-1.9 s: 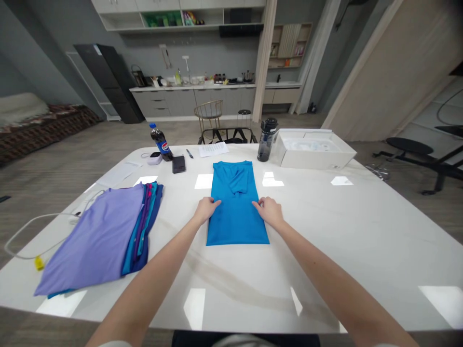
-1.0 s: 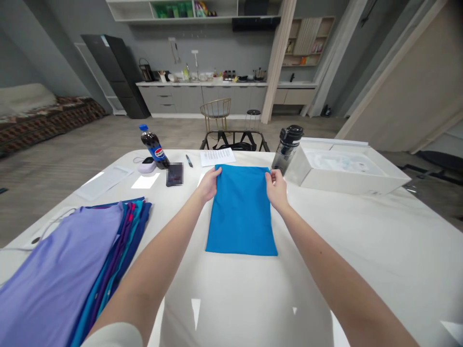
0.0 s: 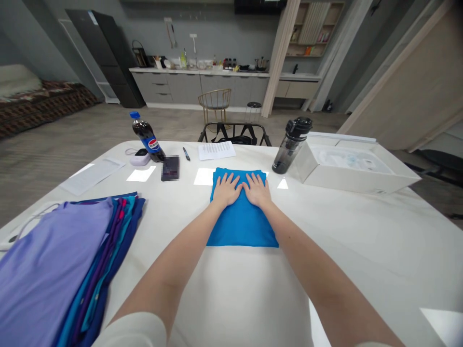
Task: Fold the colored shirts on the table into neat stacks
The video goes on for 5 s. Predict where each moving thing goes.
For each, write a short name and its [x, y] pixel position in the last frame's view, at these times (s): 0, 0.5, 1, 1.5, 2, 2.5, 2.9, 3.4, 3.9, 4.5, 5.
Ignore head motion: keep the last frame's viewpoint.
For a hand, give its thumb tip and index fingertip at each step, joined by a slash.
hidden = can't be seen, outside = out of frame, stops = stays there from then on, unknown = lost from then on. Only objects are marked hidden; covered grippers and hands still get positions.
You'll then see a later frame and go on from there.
bright blue T-shirt: [242, 209] [241, 208] [243, 221] [245, 241] [253, 346] [249, 311] [297, 323] [451, 330] [423, 287] [454, 299] [454, 299]
left hand: [242, 185]/[239, 177] [242, 208]/[241, 197] [239, 249]/[232, 221] [203, 266]/[210, 260] outside [222, 229]/[216, 226] [279, 239]/[275, 237] [384, 252]/[379, 247] [354, 220]/[350, 212] [217, 263]/[225, 255] [45, 256]/[49, 250]
right hand: [244, 183]/[247, 175] [245, 209]/[244, 197] [256, 242]/[260, 222] [279, 266]/[283, 270] [306, 343]/[308, 346] [281, 243]/[284, 247] [350, 271]/[351, 279] [444, 256]/[450, 262] [434, 234]/[436, 230] [247, 275]/[244, 273] [115, 280]/[113, 279]

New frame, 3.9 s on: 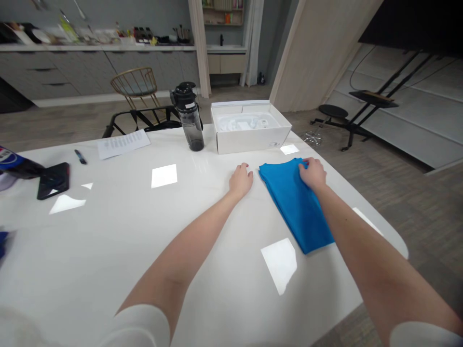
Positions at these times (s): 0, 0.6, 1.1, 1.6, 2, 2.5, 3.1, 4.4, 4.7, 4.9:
lavender printed T-shirt: outside outside outside outside [99, 286] [152, 271] [183, 266] [178, 265] [177, 264] [172, 257]
left hand: [250, 172]/[249, 167] [110, 260]/[122, 248] outside outside [175, 335]/[183, 338] [121, 239]/[108, 226] [196, 196]/[190, 187] [106, 204]/[109, 198] [105, 204]/[105, 203] [52, 216]/[47, 212]
right hand: [301, 164]/[304, 161] [151, 256]/[151, 255] outside [25, 284]/[31, 277] [148, 237]/[153, 232] [168, 285]/[162, 278] [189, 326]/[192, 327] [147, 216]/[162, 200] [159, 208]/[166, 207] [175, 201]/[182, 202]

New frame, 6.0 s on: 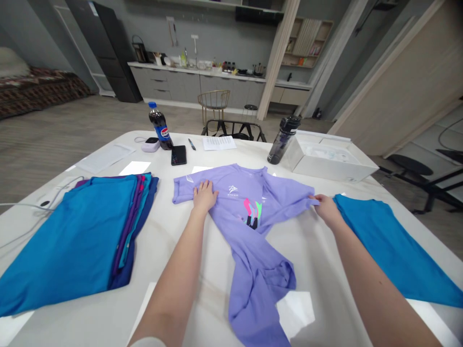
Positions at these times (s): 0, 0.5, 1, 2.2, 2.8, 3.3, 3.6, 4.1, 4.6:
lavender printed T-shirt: [247, 231] [254, 228] [257, 228] [256, 206] [264, 224] [240, 235] [238, 236] [253, 260] [252, 261]
left hand: [216, 191]/[213, 182] [217, 190]/[212, 180] [218, 191]/[209, 182] [264, 211]/[266, 206] [250, 236]/[252, 233] [212, 295]/[220, 280] [200, 293]/[212, 272] [205, 320]/[208, 303] [200, 344]/[200, 328]
right hand: [307, 195]/[308, 201] [308, 187]/[308, 183] [306, 210]/[318, 203] [279, 199]/[276, 199] [287, 254]/[282, 244] [244, 285]/[241, 271] [239, 288]/[240, 282] [350, 331]/[340, 317] [337, 346]/[340, 338]

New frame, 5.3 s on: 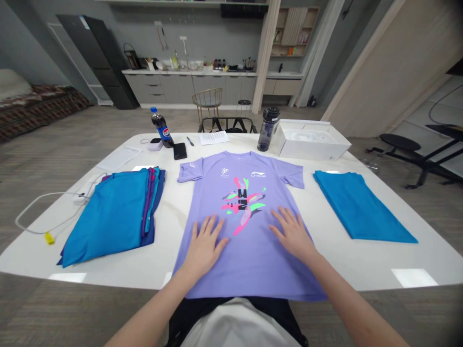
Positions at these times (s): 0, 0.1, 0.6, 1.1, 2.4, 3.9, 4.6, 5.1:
left hand: [225, 236]/[224, 218] [225, 213]/[223, 199] [216, 192]/[208, 181] [208, 171]/[202, 165] [225, 163]/[219, 158] [244, 175]/[241, 168] [259, 155]/[257, 153] [256, 154]/[256, 152]
right hand: [271, 225]/[271, 210] [262, 205]/[262, 195] [270, 191]/[275, 184] [281, 164]/[283, 164] [253, 163]/[259, 158] [274, 167]/[279, 163] [294, 163]/[298, 162] [298, 164]/[301, 166]

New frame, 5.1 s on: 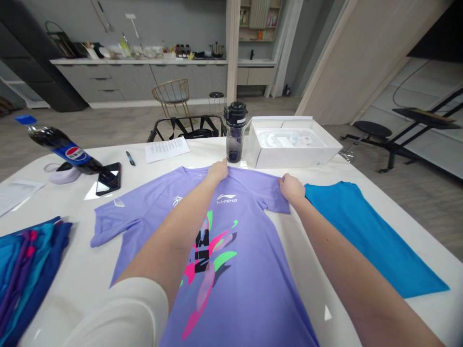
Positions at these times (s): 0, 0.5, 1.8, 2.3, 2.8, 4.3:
lavender printed T-shirt: [212, 255] [196, 275] [194, 274] [196, 291] [187, 312] outside
right hand: [280, 179]/[283, 180] [181, 159]/[190, 166] [205, 190]/[205, 181] [207, 202]/[209, 190] [229, 279]/[234, 268] outside

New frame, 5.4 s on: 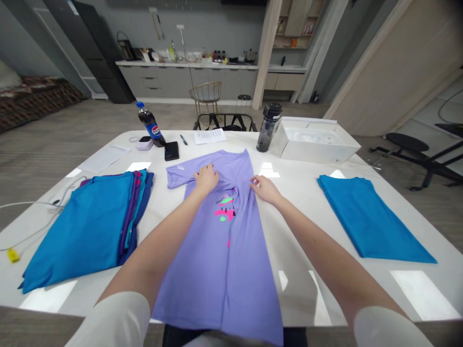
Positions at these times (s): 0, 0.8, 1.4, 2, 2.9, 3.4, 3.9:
lavender printed T-shirt: [223, 231] [224, 221] [223, 219] [221, 219] [226, 217] [227, 216] [227, 214]
left hand: [216, 173]/[214, 168] [212, 158]/[211, 158] [210, 173]/[206, 165] [175, 167]/[173, 169] [225, 160]/[229, 156] [218, 156]/[219, 156] [218, 152]/[219, 152]
right hand: [251, 185]/[250, 183] [249, 152]/[248, 153] [235, 162]/[238, 156] [215, 158]/[214, 153] [248, 160]/[247, 163] [239, 164]/[240, 163] [244, 168]/[247, 170]

